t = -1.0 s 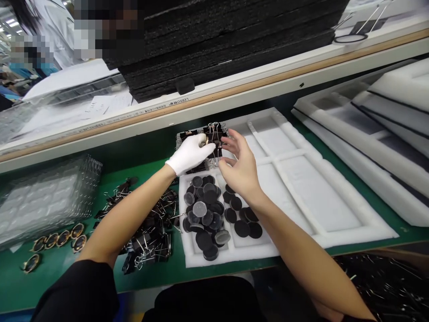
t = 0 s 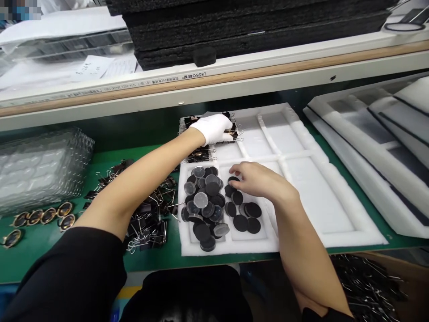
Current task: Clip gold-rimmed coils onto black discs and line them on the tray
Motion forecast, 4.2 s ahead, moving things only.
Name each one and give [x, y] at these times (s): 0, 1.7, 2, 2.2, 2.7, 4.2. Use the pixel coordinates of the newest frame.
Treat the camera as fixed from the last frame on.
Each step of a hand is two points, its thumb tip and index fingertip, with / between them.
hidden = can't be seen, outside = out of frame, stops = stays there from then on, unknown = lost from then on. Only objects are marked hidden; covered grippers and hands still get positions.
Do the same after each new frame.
gold-rimmed coil: [12, 239] [67, 230] [63, 222] [127, 208] [164, 197] [178, 188]
black disc: [233, 182] hidden hidden [174, 200] [178, 201] [187, 193]
left hand: [231, 138]/[225, 135] [78, 226]/[61, 222] [62, 217]/[66, 211] [127, 203]/[134, 189] [177, 206]/[185, 185] [181, 203]/[158, 196]

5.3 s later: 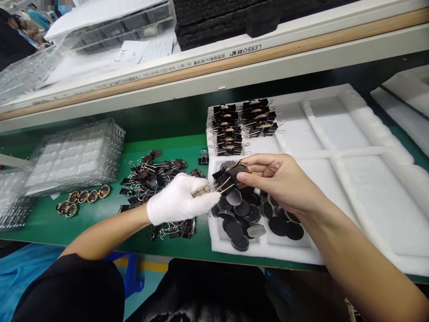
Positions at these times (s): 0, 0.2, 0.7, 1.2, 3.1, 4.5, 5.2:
gold-rimmed coil: [238, 171] [239, 168] [240, 157] [229, 183] [250, 134] [265, 137] [265, 137]
black disc: [239, 174] [239, 170] [242, 158] [230, 188] [247, 139] [265, 141] [265, 141]
black binder clip: [223, 179] [225, 176] [245, 174] hidden [240, 144] [256, 141] [256, 141]
black binder clip: [203, 159] [203, 159] [201, 151] [220, 172] [245, 129] [276, 137] [276, 137]
gold-rimmed coil: hidden hidden hidden hidden hidden [90, 198] [103, 199]
black disc: hidden hidden hidden hidden hidden [269, 193] [255, 182]
left hand: [218, 196]/[194, 203] [215, 187]/[197, 196] [201, 145]/[188, 155] [212, 181]/[189, 180] [265, 148]/[248, 135] [178, 167]/[177, 159] [119, 197]/[110, 192]
right hand: [234, 177]/[234, 167] [236, 175]/[236, 164] [240, 157]/[234, 156] [224, 192]/[219, 181] [285, 141]/[248, 125] [266, 195]/[264, 186] unknown

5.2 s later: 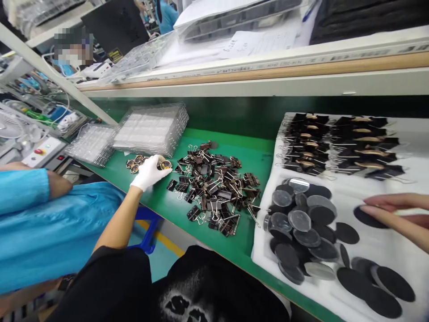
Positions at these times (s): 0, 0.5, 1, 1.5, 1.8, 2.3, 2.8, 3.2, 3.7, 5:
gold-rimmed coil: [165, 165] [198, 146] [388, 162] [382, 178] [376, 179] [381, 202] [365, 215] [419, 187] outside [412, 195]
black disc: [348, 212] [350, 187] [324, 169] [352, 180] [341, 179] [324, 205] [323, 217] [362, 189] [421, 193] [351, 199]
black binder clip: hidden hidden hidden hidden [258, 172] [322, 179] [314, 186] [325, 183] [410, 195] hidden
left hand: [171, 169]/[165, 162] [188, 143]/[188, 139] [319, 173]/[323, 160] [277, 164]/[259, 164] [259, 175]/[244, 176] [301, 187]/[267, 184] [296, 193]/[266, 187] [305, 194]/[268, 191] [270, 154]/[249, 162] [287, 188]/[265, 183]

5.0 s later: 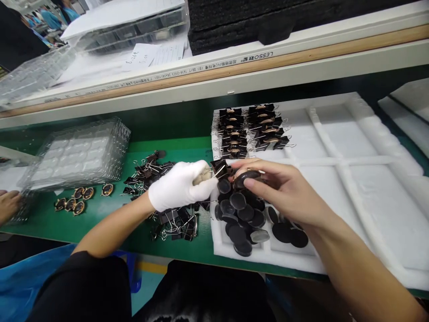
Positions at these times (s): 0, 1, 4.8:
gold-rimmed coil: [249, 175] [275, 134] [275, 153]
black disc: [249, 180] [272, 136] [275, 156]
black binder clip: hidden [269, 122] [264, 156]
black binder clip: [222, 169] [262, 138] [285, 153]
left hand: [215, 183]/[198, 185] [271, 139]/[259, 143] [139, 195]/[140, 194]
right hand: [239, 181]/[233, 179] [259, 169]/[261, 127] unknown

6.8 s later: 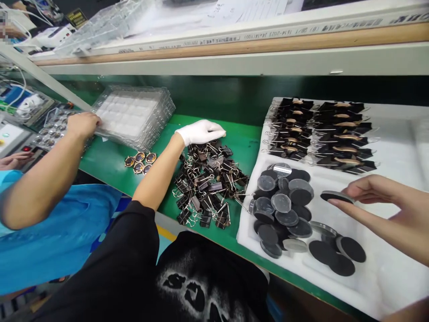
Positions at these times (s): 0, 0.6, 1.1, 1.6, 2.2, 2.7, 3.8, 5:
gold-rimmed coil: [151, 158] [161, 160] [165, 158] [295, 181] [321, 167] [293, 177] [288, 177] [330, 171]
black disc: hidden hidden [291, 190] [270, 186] [305, 179] [318, 184] [279, 202] [317, 193]
black binder clip: hidden hidden hidden hidden hidden [188, 216] [267, 187] [289, 196]
left hand: [224, 132]/[224, 137] [168, 172]/[163, 164] [173, 165]/[165, 157] [274, 203]/[261, 179] [234, 188]/[225, 174] [193, 223]/[176, 220] [267, 205]/[235, 185] [272, 201]/[251, 198]

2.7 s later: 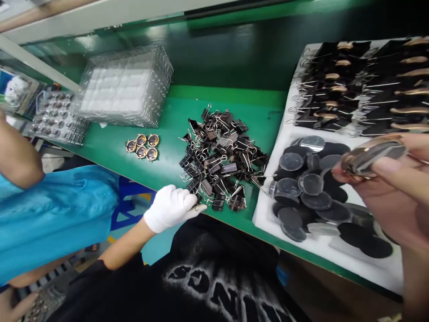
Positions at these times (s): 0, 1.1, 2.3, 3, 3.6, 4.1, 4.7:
gold-rimmed coil: [372, 154] [393, 155] hidden hidden hidden hidden [321, 165]
black disc: [377, 160] [319, 186] [378, 172] [360, 167] [278, 75] [291, 174] [297, 181]
black binder clip: [198, 200] [299, 167] [328, 176] [307, 164] [247, 67] [271, 155] [279, 166]
black binder clip: hidden hidden hidden hidden [267, 177] [315, 136] [309, 137]
left hand: [205, 207]/[187, 204] [299, 189]/[255, 167] [305, 184]/[276, 180] [308, 179]/[311, 141] [270, 67]/[253, 85] [302, 177]/[282, 169] [310, 188]/[292, 172]
right hand: [362, 159]/[372, 146] [312, 185]/[308, 181] [362, 175]/[345, 162] [344, 171]/[362, 144] [265, 180]/[265, 176] [338, 110]/[295, 123] [397, 86]/[315, 129]

